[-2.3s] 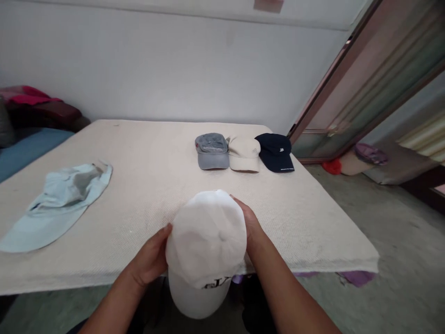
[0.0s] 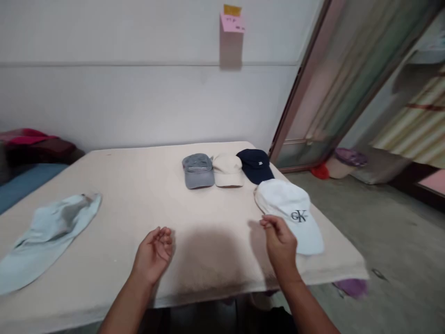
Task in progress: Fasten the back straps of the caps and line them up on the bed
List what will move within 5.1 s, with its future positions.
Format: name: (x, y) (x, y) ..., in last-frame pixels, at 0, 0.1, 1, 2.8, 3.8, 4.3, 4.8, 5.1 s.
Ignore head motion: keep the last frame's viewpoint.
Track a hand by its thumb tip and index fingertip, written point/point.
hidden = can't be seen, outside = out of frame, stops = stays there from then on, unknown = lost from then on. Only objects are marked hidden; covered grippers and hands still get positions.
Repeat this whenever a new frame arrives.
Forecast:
pale blue cap with brass buckle: (47, 237) (47, 237) (47, 237) (167, 284) (165, 310) (167, 315) stops
left hand: (165, 232)/(163, 230) (156, 233)/(153, 232) (28, 274)/(5, 289) (145, 259)/(145, 246) (165, 275)/(176, 263) (167, 262)/(171, 259) (169, 263)/(173, 263) (166, 262)/(170, 257)
right hand: (268, 224)/(264, 218) (243, 230)/(239, 228) (150, 261)/(145, 264) (197, 262)/(184, 261) (195, 251)/(189, 247) (192, 231)/(185, 233) (190, 236)/(189, 245) (181, 253)/(182, 258)

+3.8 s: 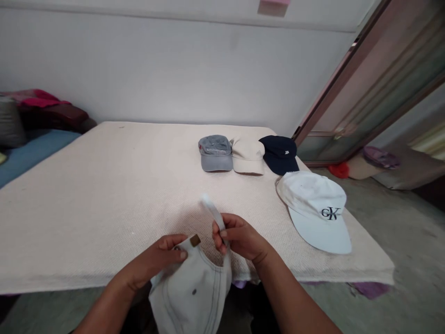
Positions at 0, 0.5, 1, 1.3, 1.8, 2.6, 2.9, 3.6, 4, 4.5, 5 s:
pale blue cap with brass buckle: (191, 289) (192, 294) (193, 298) (193, 295) (194, 296) (195, 298) (195, 299) (196, 299) (195, 300) stops
left hand: (189, 255)/(199, 244) (190, 243)/(193, 240) (193, 244)/(195, 243) (191, 243)/(194, 238) (192, 241)/(193, 241) (196, 244)/(196, 247) (195, 247)/(197, 248) (198, 248)/(199, 253) (199, 251)/(197, 260) (201, 257)/(198, 266) (203, 256)/(200, 266)
right hand: (222, 236)/(215, 231) (219, 215)/(210, 216) (217, 220)/(215, 229) (208, 236)/(207, 241) (209, 243)/(209, 247) (208, 244)/(209, 252) (208, 243)/(208, 251) (208, 251)/(211, 255) (208, 256)/(212, 260) (208, 263)/(209, 267) (205, 259)/(209, 262)

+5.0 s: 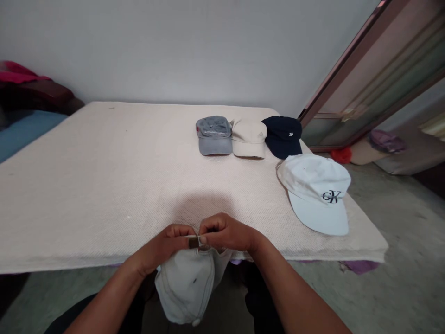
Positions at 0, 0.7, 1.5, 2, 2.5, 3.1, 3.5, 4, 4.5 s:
pale blue cap with brass buckle: (190, 283) (190, 282) (190, 276) (192, 276) (193, 275) stops
left hand: (199, 238)/(195, 248) (197, 235)/(194, 243) (197, 229)/(194, 237) (200, 232)/(197, 238) (199, 227)/(195, 228) (198, 228)/(190, 229) (199, 230)/(193, 230) stops
right hand: (200, 242)/(205, 245) (199, 238)/(204, 241) (199, 228)/(204, 233) (201, 230)/(206, 234) (200, 227)/(205, 231) (202, 230)/(204, 231) (202, 230)/(204, 232) (204, 234)/(205, 232) (204, 235)/(206, 232)

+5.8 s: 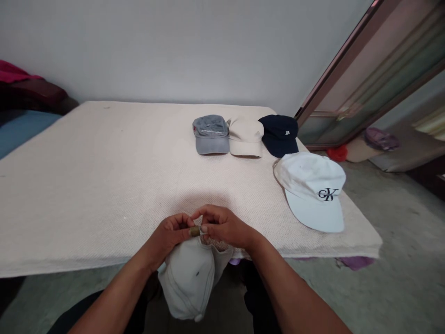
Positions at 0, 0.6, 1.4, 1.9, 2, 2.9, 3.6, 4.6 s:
pale blue cap with brass buckle: (191, 276) (191, 275) (196, 272) (193, 274) (191, 276) (212, 254) (221, 277) (205, 286)
left hand: (199, 229)/(193, 228) (199, 229)/(193, 227) (200, 226)/(200, 232) (196, 222)/(196, 226) (193, 221)/(195, 227) (204, 198)/(205, 202) (208, 216)/(208, 216) (202, 230)/(201, 236)
right hand: (201, 230)/(193, 221) (198, 229)/(193, 222) (200, 230)/(199, 223) (202, 230)/(196, 218) (202, 226)/(200, 225) (263, 185)/(256, 194) (305, 204)/(297, 207) (215, 227)/(219, 247)

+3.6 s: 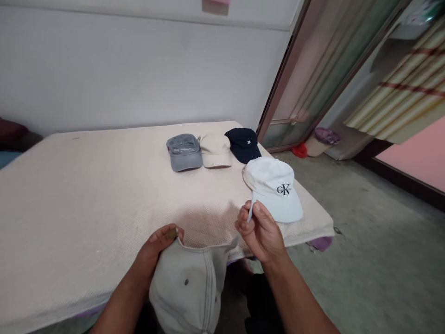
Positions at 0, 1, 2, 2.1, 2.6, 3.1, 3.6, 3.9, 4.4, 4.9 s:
pale blue cap with brass buckle: (189, 286) (171, 297) (176, 282) (177, 283) (176, 286) (176, 288) (177, 289) (176, 290) (177, 292) (176, 295)
left hand: (178, 232)/(179, 232) (169, 246)/(169, 251) (170, 241)/(172, 245) (170, 239)/(171, 244) (172, 241)/(170, 246) (173, 243)/(172, 247) (174, 243)/(174, 244) (176, 244)/(175, 248) (180, 246)/(179, 252) (182, 249)/(180, 259)
right hand: (253, 204)/(248, 208) (178, 239)/(183, 257) (179, 233)/(185, 250) (179, 234)/(184, 249) (178, 238)/(186, 252) (180, 239)/(187, 252) (179, 239)/(183, 251) (180, 243)/(184, 252) (183, 249)/(190, 257) (183, 252)/(189, 259)

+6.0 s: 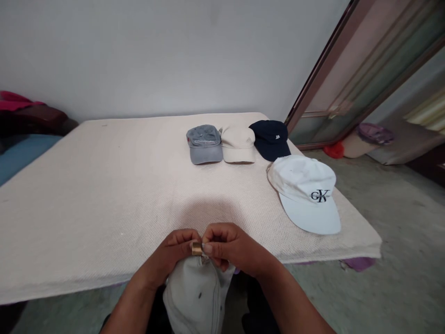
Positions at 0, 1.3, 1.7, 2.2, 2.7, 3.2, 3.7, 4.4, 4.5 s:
pale blue cap with brass buckle: (197, 295) (197, 291) (199, 292) (198, 287) (201, 291) (203, 295) (203, 299) (206, 294) (207, 291)
left hand: (201, 243)/(197, 250) (197, 241)/(192, 237) (202, 246)/(191, 240) (192, 237)/(189, 231) (203, 241)/(194, 237) (199, 250)/(202, 246) (205, 251)/(203, 255) stops
right hand: (204, 248)/(208, 251) (210, 242)/(214, 248) (205, 240)/(209, 245) (212, 237)/(214, 240) (209, 235)/(214, 241) (206, 246)/(212, 250) (206, 248)/(215, 251) (210, 244)/(217, 251) (211, 246)/(218, 251)

